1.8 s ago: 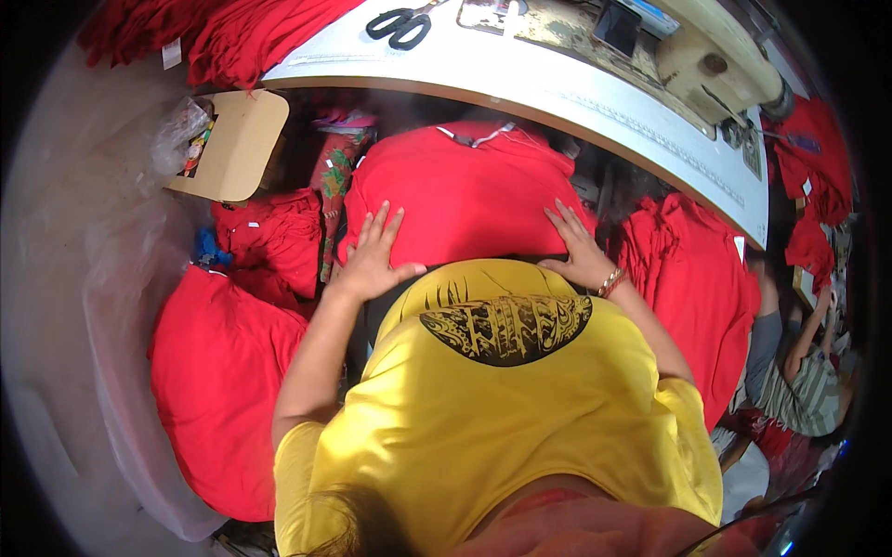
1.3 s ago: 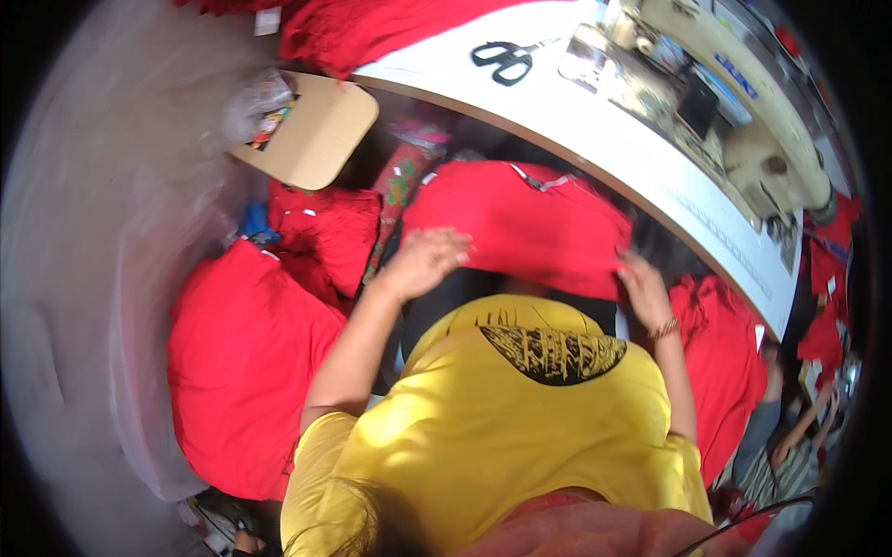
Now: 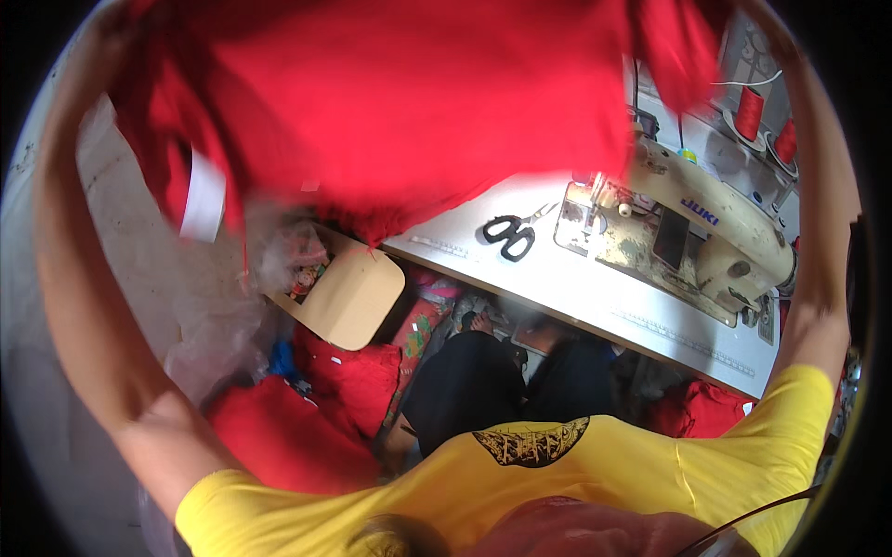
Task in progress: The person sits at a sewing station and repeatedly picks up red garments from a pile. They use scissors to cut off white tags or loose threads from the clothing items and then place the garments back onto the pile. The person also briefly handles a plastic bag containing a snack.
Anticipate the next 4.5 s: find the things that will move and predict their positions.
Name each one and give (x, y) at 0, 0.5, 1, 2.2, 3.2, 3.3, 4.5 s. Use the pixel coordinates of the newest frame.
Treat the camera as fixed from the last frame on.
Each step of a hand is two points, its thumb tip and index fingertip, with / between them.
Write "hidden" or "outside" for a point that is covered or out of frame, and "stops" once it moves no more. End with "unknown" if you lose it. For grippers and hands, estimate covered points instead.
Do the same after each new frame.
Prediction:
stack of red T-shirts: (418, 100) (413, 107) (384, 102) hidden hidden hidden hidden
clear outer plastic bag: (286, 253) (286, 253) (306, 249) (437, 407) (461, 408) (462, 410) (443, 392)
left hand: (141, 23)/(149, 9) (281, 82)/(294, 57) (315, 251)/(290, 223) (416, 410)/(413, 414) (449, 403)/(445, 406) (435, 400)/(431, 403) (485, 437)/(492, 432)

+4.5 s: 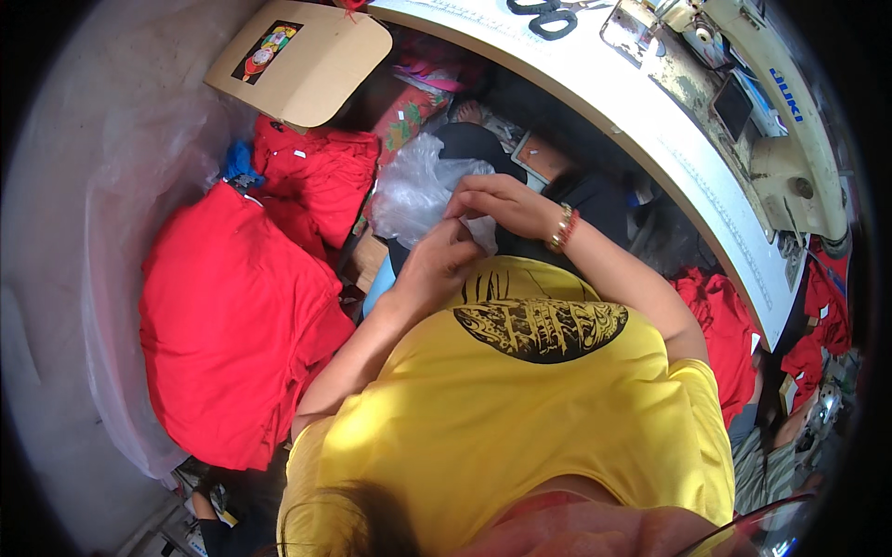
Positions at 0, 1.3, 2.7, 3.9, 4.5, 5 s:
clear outer plastic bag: (418, 192) (441, 209) (466, 199) (224, 146) (251, 142) (254, 148)
small clear bag of bread: hidden hidden (455, 225) (553, 173) (495, 132) (440, 194)
left hand: (470, 260)/(481, 255) (383, 269)/(398, 253) (437, 212)/(453, 196) (233, 110)/(236, 110) (266, 138)/(239, 135) (457, 207)/(456, 180)
right hand: (468, 206)/(460, 209) (478, 190)/(473, 197) (490, 237)/(476, 181) (599, 174)/(541, 158) (516, 129)/(491, 110) (451, 232)/(462, 172)

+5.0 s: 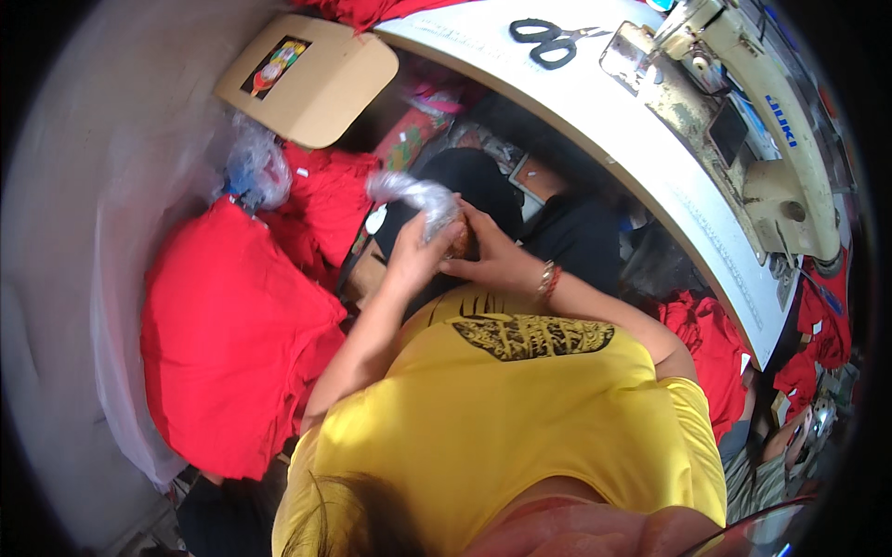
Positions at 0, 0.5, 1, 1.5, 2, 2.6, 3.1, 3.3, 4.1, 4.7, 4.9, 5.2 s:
small clear bag of bread: (439, 219) (447, 243) (465, 242) (450, 233) (447, 222) (505, 241) (542, 220) (547, 211) (499, 238) (506, 238) stops
left hand: (455, 232)/(455, 205) (440, 249)/(443, 229) (451, 241)/(443, 231) (420, 242)/(415, 231) (436, 250)/(427, 194) (494, 253)/(519, 235) (539, 243)/(549, 211) (535, 237)/(544, 184) (494, 252)/(503, 212) (505, 254)/(513, 220) stops
right hand: (449, 257)/(461, 197) (491, 200)/(482, 197) (487, 247)/(466, 225) (473, 260)/(476, 203) (463, 251)/(464, 211) (521, 220)/(527, 225) (566, 221)/(570, 221) (599, 224)/(599, 209) (514, 229)/(512, 217) (523, 236)/(525, 225) stops

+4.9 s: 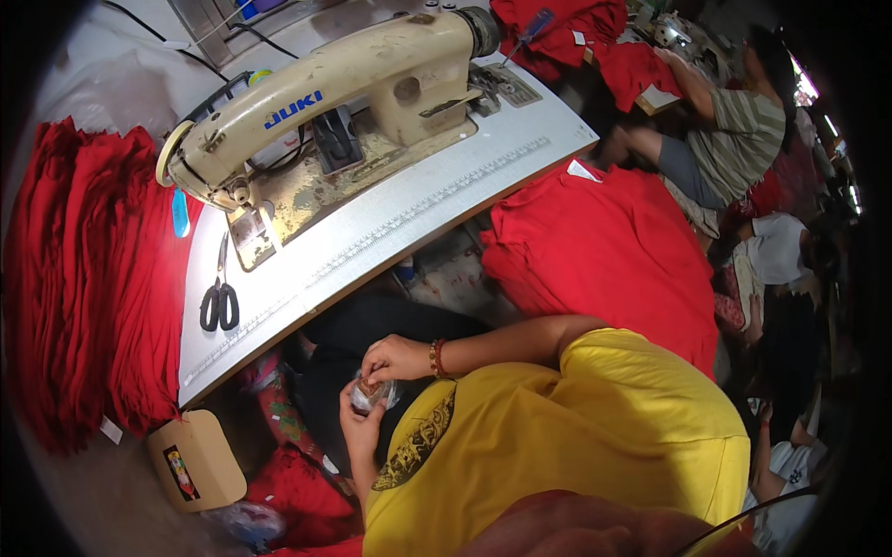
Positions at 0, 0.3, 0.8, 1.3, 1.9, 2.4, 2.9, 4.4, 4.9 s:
small clear bag of bread: (372, 394) (373, 394) (374, 391) (367, 393) (322, 398) (328, 416) (335, 439) (309, 361) (298, 169)
piece of bread: hidden hidden hidden hidden (338, 403) (344, 410) (341, 427) (390, 290) (424, 239)
left hand: (385, 400)/(360, 380) (384, 401)/(360, 382) (385, 400)/(362, 381) (379, 400)/(357, 382) (348, 408)/(319, 404) (356, 418)/(313, 413) (357, 435)/(328, 428) (306, 369)/(292, 347) (310, 184)/(297, 153)
right hand: (373, 381)/(368, 375) (374, 379)/(369, 375) (375, 377)/(370, 372) (367, 374)/(366, 370) (368, 414)/(361, 412) (343, 414)/(318, 413) (344, 433)/(320, 432) (403, 277)/(376, 278) (446, 236)/(421, 231)

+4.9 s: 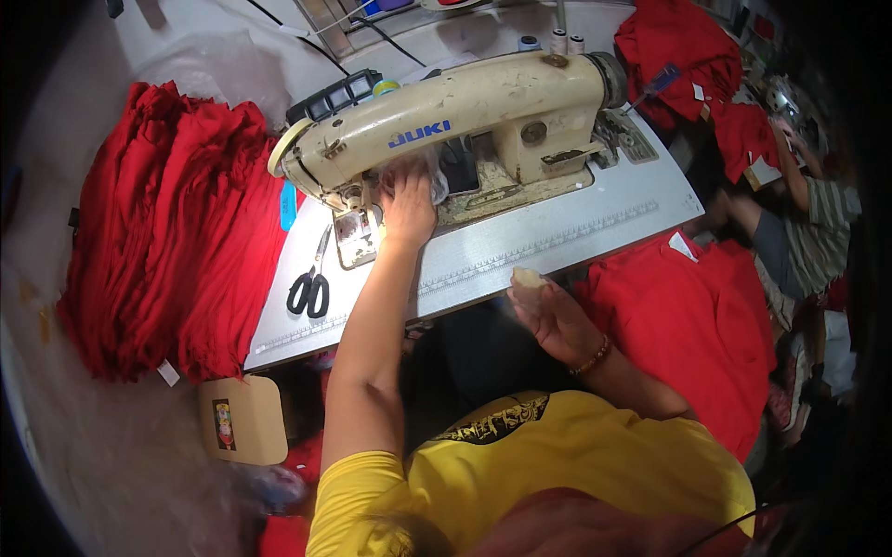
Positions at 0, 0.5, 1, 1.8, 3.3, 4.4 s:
piece of bread: (527, 283) (507, 262) (348, 347) (293, 527) (337, 551) (361, 365)
left hand: (427, 195)/(420, 163) (429, 339)/(428, 321) (435, 405)/(387, 384) unknown
right hand: (548, 286)/(526, 274) (527, 260)/(497, 253) (367, 356)/(348, 332) (302, 536)/(269, 508) (373, 541)/(305, 553) (359, 366)/(344, 353)

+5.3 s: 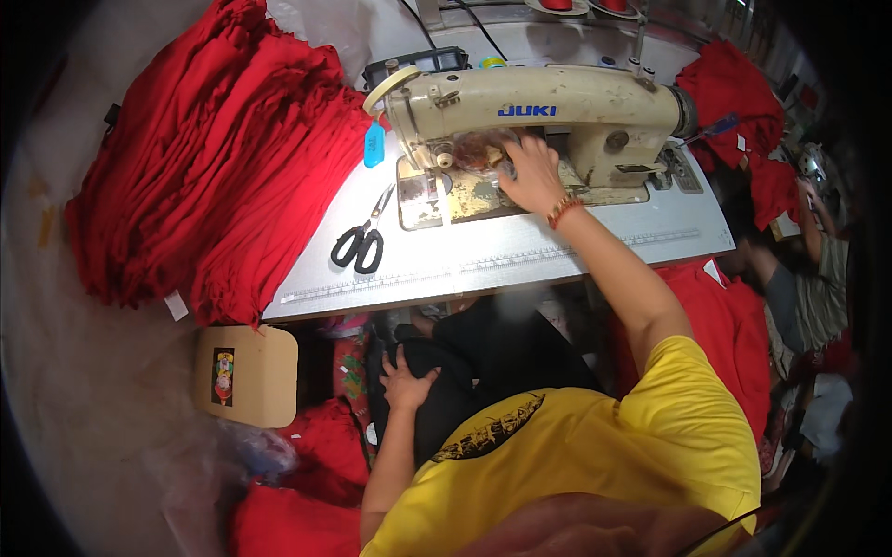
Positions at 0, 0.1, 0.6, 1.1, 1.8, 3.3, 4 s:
red T-shirt with white label: hidden hidden outside outside outside (420, 399) (421, 398)
left hand: (439, 373)/(396, 347) (426, 374)/(386, 347) (441, 456)/(425, 425) (310, 492)/(271, 474) (204, 516)/(201, 503) (445, 390)/(431, 387) (441, 393)/(437, 380)
right hand: (506, 168)/(502, 145) (494, 245)/(485, 218) (550, 344)/(560, 329) (454, 388)/(434, 374) (259, 529)/(209, 500) (450, 379)/(449, 373) (450, 388)/(447, 384)

